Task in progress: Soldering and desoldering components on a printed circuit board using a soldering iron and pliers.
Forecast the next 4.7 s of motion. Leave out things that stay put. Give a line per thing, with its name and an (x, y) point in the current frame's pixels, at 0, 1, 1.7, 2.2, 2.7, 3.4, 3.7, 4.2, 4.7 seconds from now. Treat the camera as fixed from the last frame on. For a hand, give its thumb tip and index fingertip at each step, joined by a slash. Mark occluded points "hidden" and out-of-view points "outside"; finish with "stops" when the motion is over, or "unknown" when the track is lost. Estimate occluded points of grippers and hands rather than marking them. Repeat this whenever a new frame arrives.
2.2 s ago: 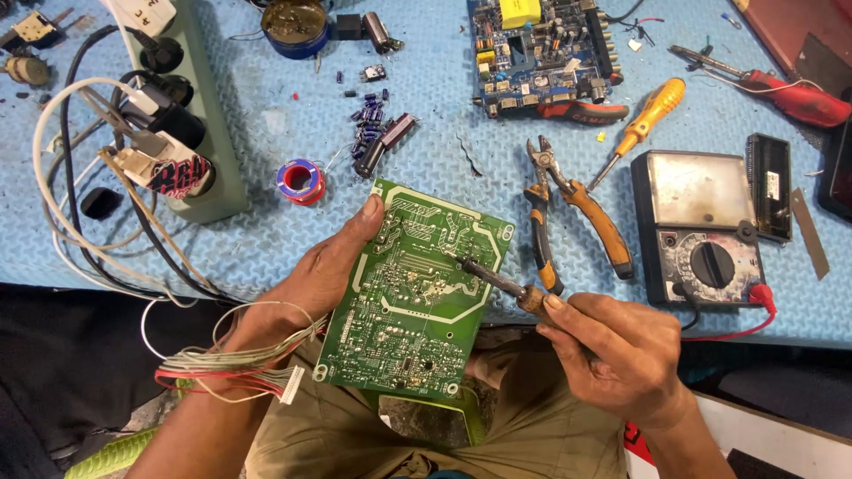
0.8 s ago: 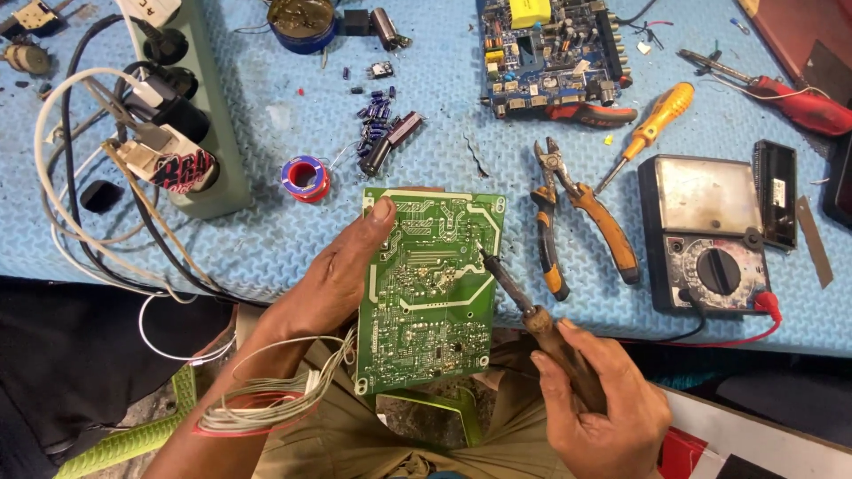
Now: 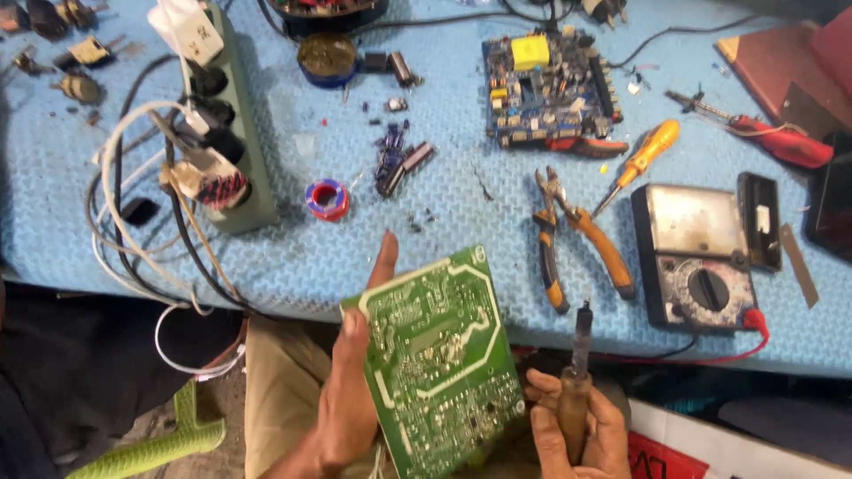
green circuit board with wire harness: (437, 362) (476, 229) (481, 229) stops
wooden-handled soldering iron: (574, 392) (575, 162) (580, 159) (601, 259) (563, 290) (695, 267) outside (607, 58) (605, 73)
left hand: (350, 307)/(382, 240) (411, 169)/(447, 163) (430, 199)/(449, 187) (433, 207)/(445, 182) (444, 217)/(456, 193) (446, 219)/(460, 193) (450, 230)/(466, 203) (449, 229)/(464, 203) (454, 236)/(471, 208)
right hand: (541, 412)/(571, 379) (544, 201)/(567, 159) (540, 190)/(574, 155) (564, 297)/(602, 251) (534, 315)/(563, 274) (659, 290)/(721, 252) outside (597, 89)/(615, 56) (604, 107)/(616, 78)

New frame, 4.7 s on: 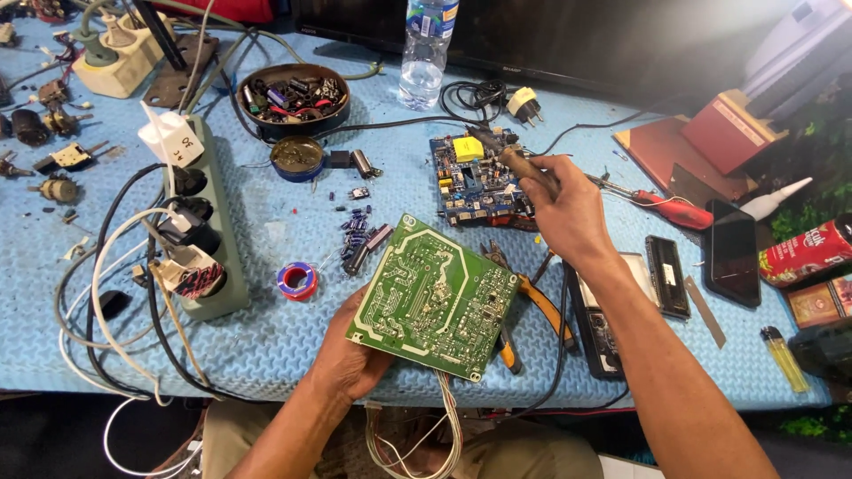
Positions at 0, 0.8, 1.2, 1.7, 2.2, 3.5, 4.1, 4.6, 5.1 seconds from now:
wooden-handled soldering iron: (519, 164) (533, 105) (541, 69) (424, 34) (370, 77) (331, 85) stops
orange-handled cutting pliers: (523, 297) (523, 297) (523, 297) (523, 297) (523, 297) (516, 283) (548, 276) (707, 312) (595, 338)
left hand: (410, 300)/(424, 274) (409, 302)/(425, 276) (417, 300)/(433, 275) (411, 303)/(429, 276) (405, 292)/(418, 263) (401, 299)/(410, 273) (400, 291)/(408, 267) (397, 281)/(404, 257) (397, 282)/(406, 256)
right hand: (524, 187)/(530, 165) outside (552, 91)/(562, 57) (449, 67)/(450, 44) (400, 110)/(386, 102) (528, 297)/(529, 275) (587, 294)/(588, 276) (719, 270)/(701, 275) (598, 362)/(547, 305)

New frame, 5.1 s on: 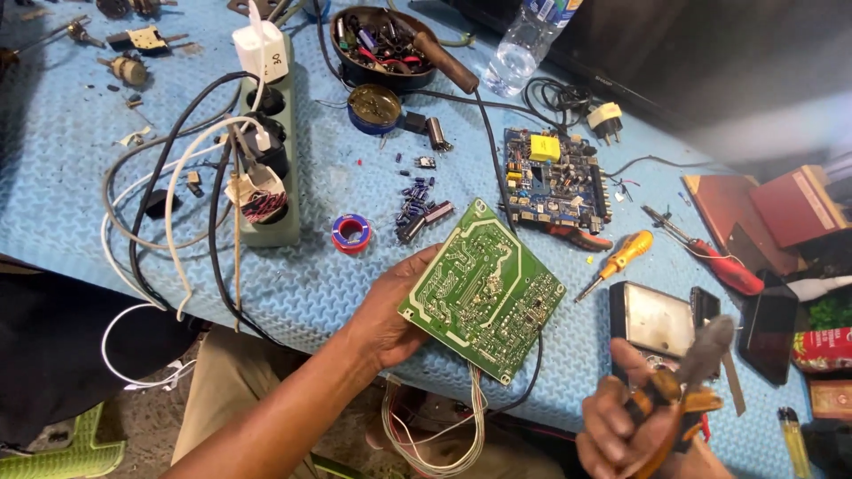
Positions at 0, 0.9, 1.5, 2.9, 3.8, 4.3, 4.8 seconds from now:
orange-handled cutting pliers: (676, 397) (550, 288) (541, 289) (531, 302) (606, 330) (595, 332) hidden
left hand: (457, 275)/(471, 251) (456, 263)/(472, 255) (456, 265)/(470, 256) (459, 273)/(469, 253) (458, 268)/(468, 255) (455, 254)/(472, 249) (459, 258)/(479, 253)
right hand: (669, 420)/(620, 346) (569, 313)/(568, 299) (561, 305)/(559, 303) (570, 324)/(555, 282) (588, 348)/(626, 311) (570, 346)/(613, 317) (524, 259)/(541, 227)

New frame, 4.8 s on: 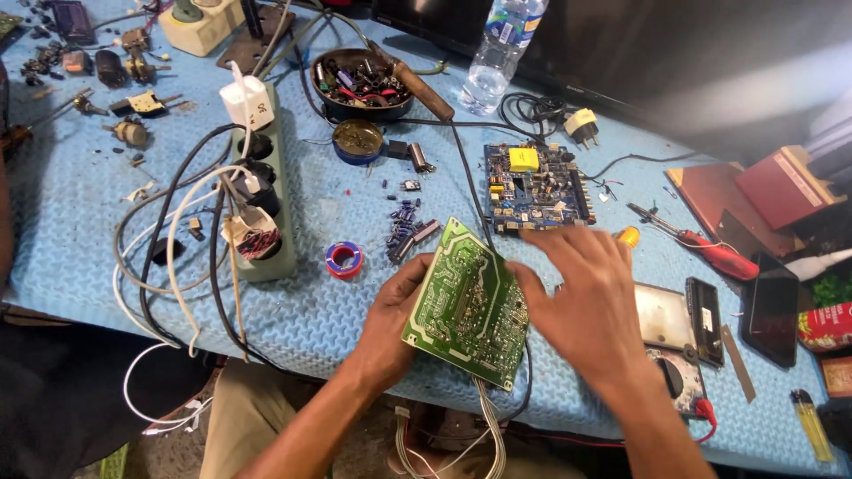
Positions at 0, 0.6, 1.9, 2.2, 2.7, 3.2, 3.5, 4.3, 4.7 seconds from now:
green circuit board with wire harness: (467, 305) (470, 301) (472, 307) (476, 326) stops
wooden-handled soldering iron: (410, 80) (412, 80) (799, 265) (587, 394) (531, 379) (531, 364) (526, 361) (534, 347) (550, 359)
left hand: (445, 274)/(465, 267) (440, 274)/(452, 261) (415, 282)/(431, 249) (427, 289)/(449, 261) (426, 290)/(443, 265) (429, 281)/(445, 268) (428, 282)/(452, 265) (428, 274)/(436, 264) (425, 268)/(454, 260)
right hand: (508, 268)/(521, 236) (416, 99)/(428, 60) (793, 337)/(797, 262) (585, 430)/(593, 401) (532, 407)/(553, 375) (533, 384)/(545, 363) (532, 382)/(540, 360) (542, 373)/(545, 351) (556, 384)/(570, 364)

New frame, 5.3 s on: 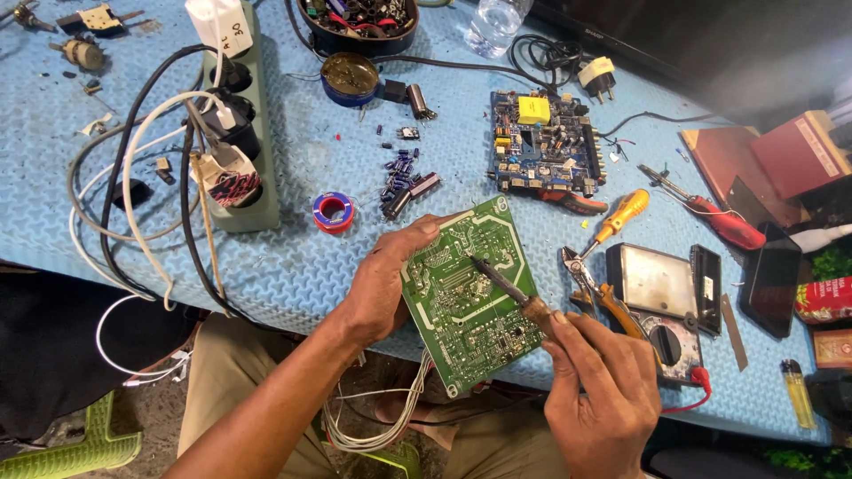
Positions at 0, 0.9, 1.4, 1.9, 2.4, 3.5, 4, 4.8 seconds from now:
wooden-handled soldering iron: (539, 314) (548, 301) (561, 288) (562, 280) (563, 291) stops
right hand: (549, 336)/(560, 323) (566, 315)/(563, 307) (601, 295)/(579, 289) (597, 286)/(574, 290) (599, 299)/(580, 299) (591, 293)/(576, 293) (603, 298)/(577, 295) (596, 296)/(575, 300)

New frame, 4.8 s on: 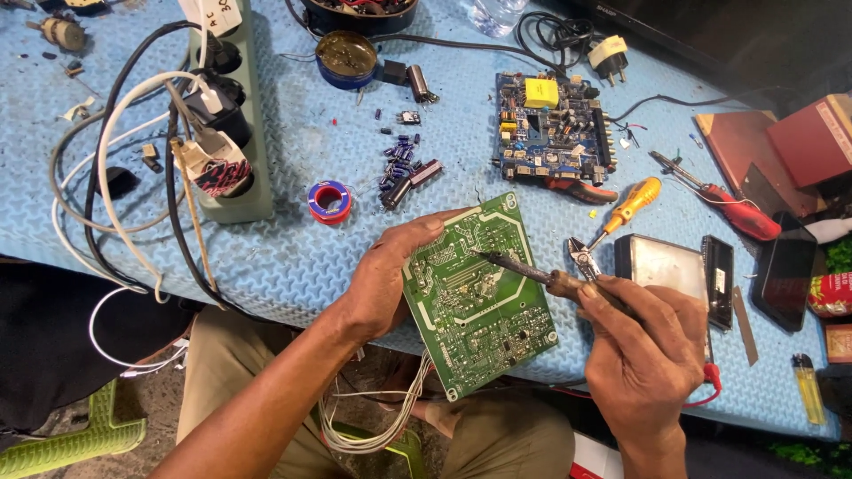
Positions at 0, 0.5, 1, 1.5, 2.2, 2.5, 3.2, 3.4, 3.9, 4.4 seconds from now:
wooden-handled soldering iron: (567, 286) (568, 287) (568, 288) (567, 288) (568, 288) (580, 289) (567, 328) (563, 319) stops
right hand: (605, 290)/(583, 295) (604, 289)/(584, 296) (608, 292)/(582, 294) (601, 291)/(583, 296) (602, 292)/(584, 296) (601, 298)/(598, 299) (582, 345)/(585, 339) (578, 336)/(581, 330) (579, 322)/(576, 319) (577, 328)/(575, 323)

